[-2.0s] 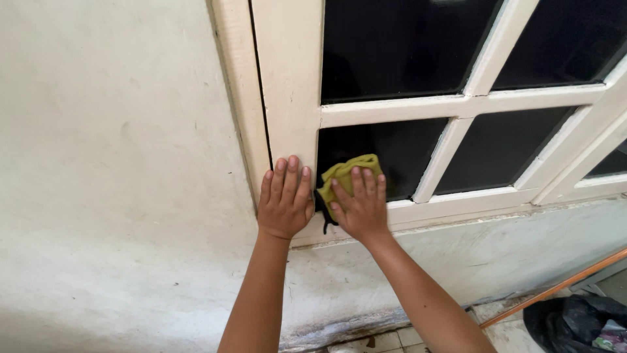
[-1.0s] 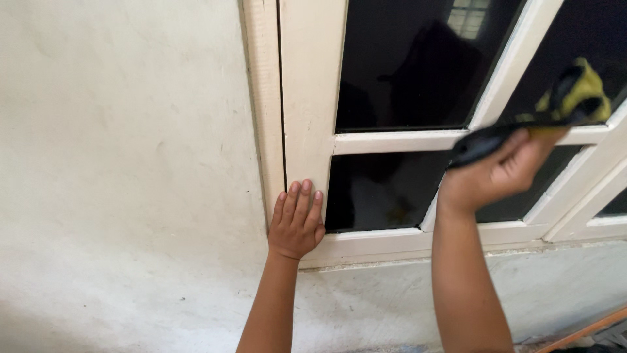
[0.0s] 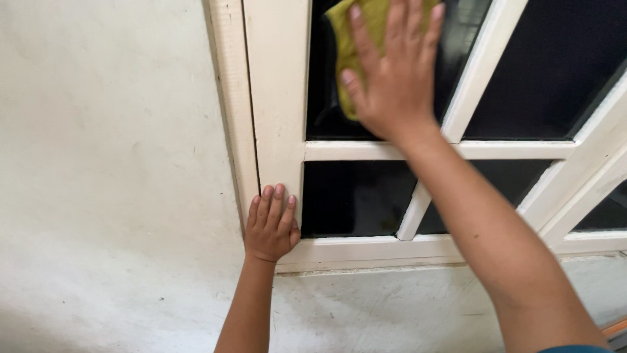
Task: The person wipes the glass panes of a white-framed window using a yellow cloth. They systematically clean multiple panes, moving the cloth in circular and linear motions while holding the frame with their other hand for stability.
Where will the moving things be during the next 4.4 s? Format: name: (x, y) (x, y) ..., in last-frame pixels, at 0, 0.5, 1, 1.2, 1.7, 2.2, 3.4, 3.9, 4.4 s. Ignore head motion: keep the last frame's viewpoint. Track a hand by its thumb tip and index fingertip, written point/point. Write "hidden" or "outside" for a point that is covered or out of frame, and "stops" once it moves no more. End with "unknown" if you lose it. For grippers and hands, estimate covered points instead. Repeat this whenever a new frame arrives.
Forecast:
yellow cloth with black trim: (377, 44) (420, 34) (418, 67) (402, 29) (420, 44) (421, 44) (409, 59) (349, 110) hidden
left hand: (289, 216)/(292, 194) (285, 215)/(287, 193) (286, 216)/(288, 194) (287, 216)/(290, 194) (290, 217)/(291, 194) (289, 218)/(291, 195) (275, 118)/(273, 78) (280, 120)/(276, 79) (281, 118)/(279, 77)
right hand: (345, 73)/(354, 15) (386, 52)/outside (395, 80)/(411, 31) (390, 42)/outside (399, 50)/outside (413, 41)/(411, 2) (380, 57)/(396, 8) (322, 113)/(326, 71) unknown

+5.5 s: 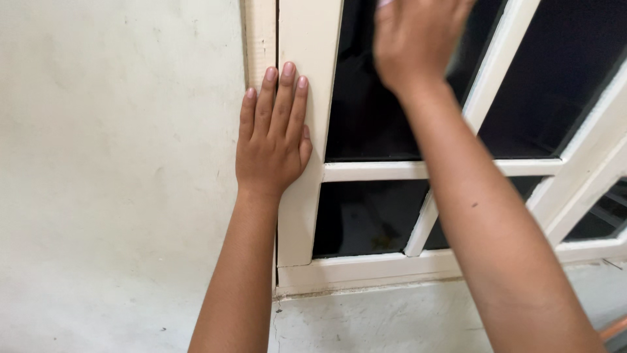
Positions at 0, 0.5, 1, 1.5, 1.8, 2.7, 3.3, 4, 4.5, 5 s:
yellow cloth with black trim: hidden (423, 60) (385, 39) (390, 86) (420, 9) (383, 6) outside hidden hidden outside
left hand: (297, 123)/(301, 76) (290, 127)/(295, 77) (287, 129)/(288, 77) (284, 126)/(284, 75) (294, 131)/(292, 80) (303, 53)/outside (312, 49)/outside (312, 57)/outside (306, 60)/outside (306, 63)/outside

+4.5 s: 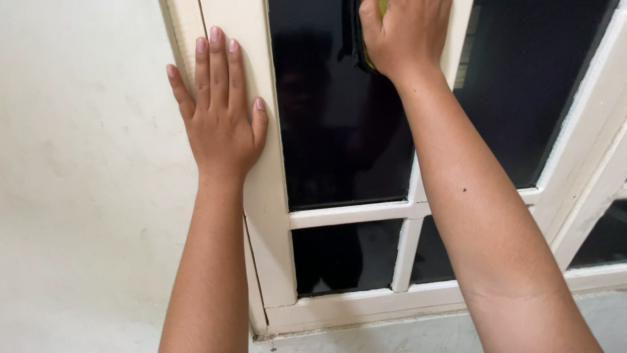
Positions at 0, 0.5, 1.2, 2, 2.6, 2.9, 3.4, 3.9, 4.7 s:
yellow cloth with black trim: hidden (384, 36) (312, 49) (371, 73) (319, 133) (374, 128) (389, 121) (625, 103) (457, 120)
left hand: (250, 99)/(231, 41) (250, 102)/(230, 42) (252, 104)/(233, 47) (248, 97)/(235, 48) (256, 110)/(237, 70) (258, 124)/(239, 82) (259, 160)/(234, 125) (254, 161)/(226, 124) (257, 166)/(224, 134)

